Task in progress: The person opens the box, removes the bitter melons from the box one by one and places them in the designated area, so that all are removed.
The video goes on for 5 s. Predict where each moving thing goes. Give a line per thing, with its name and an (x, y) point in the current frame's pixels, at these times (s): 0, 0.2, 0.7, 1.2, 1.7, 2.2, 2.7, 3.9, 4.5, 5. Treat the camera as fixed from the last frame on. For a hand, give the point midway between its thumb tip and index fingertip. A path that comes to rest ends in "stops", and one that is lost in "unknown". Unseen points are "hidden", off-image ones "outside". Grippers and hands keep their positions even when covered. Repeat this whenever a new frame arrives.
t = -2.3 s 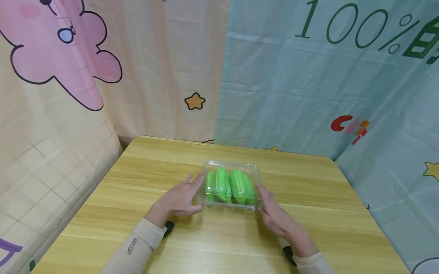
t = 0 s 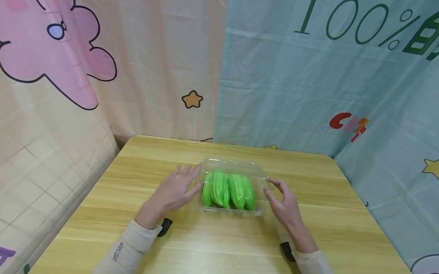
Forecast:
clear plastic clamshell box: (231, 187) (232, 189) (232, 185) (231, 185) (232, 186) (231, 188) (230, 194) (230, 198) (230, 194) (230, 189)
left hand: (201, 174) (201, 168) (198, 164) (199, 157) (201, 159) (200, 162) (202, 167) (194, 189) (198, 189) (203, 183)
right hand: (265, 185) (268, 178) (268, 169) (265, 163) (262, 168) (260, 172) (256, 176) (260, 187) (255, 188) (256, 182)

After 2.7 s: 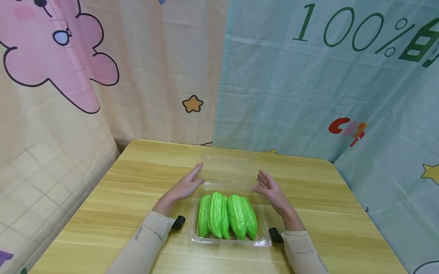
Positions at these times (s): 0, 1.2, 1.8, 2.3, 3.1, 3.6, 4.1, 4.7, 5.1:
green bitter melon: (237, 216) (237, 216) (237, 216) (237, 216) (237, 216) (236, 206) (234, 204) (233, 200) (240, 194)
left hand: (201, 171) (193, 192) (198, 193) (203, 186) (203, 198) stops
right hand: (256, 180) (259, 191) (254, 192) (255, 185) (245, 190) (239, 195) (231, 200) (233, 194) (240, 188)

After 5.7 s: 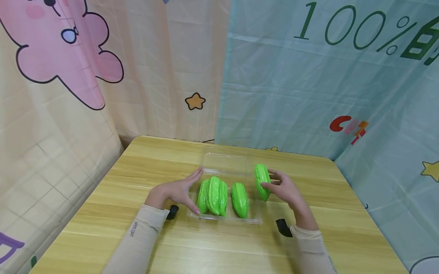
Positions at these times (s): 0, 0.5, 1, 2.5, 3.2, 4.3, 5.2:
green bitter melon: (262, 181) (278, 185) (279, 190) stops
right hand: (264, 177) (279, 182) (281, 186) (283, 178) (269, 175) (242, 185) (233, 191)

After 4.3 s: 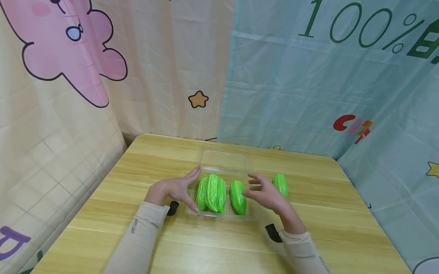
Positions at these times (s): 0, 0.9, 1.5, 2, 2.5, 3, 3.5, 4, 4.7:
green bitter melon: (238, 197) (237, 196) (235, 195) (236, 193) (238, 187) (242, 180) (250, 176) (267, 170) (290, 170)
right hand: (244, 184) (236, 189) (232, 197) (235, 192) (235, 184) (240, 177) (249, 172) (266, 165) (290, 165)

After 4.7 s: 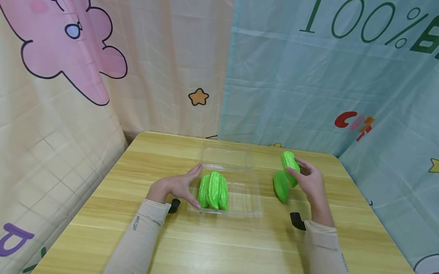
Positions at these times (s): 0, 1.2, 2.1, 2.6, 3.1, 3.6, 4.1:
green bitter melon: (291, 167) (297, 185) (296, 191) stops
right hand: (291, 162) (297, 181) (304, 175) unknown

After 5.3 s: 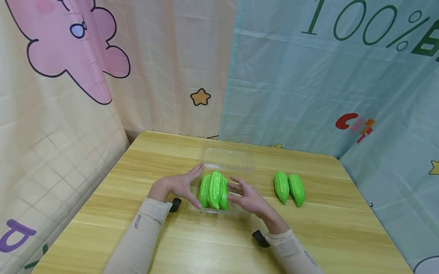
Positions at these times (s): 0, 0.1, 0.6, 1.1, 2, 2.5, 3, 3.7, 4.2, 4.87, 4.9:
green bitter melon: (225, 194) (225, 194) (227, 193) (229, 191) (233, 184) (237, 173) (248, 167) (275, 162) (298, 164) (309, 175) (309, 175)
right hand: (227, 187) (227, 188) (226, 190) (224, 194) (232, 187) (238, 179) (249, 173) (277, 167) (300, 167) (313, 179) (313, 180)

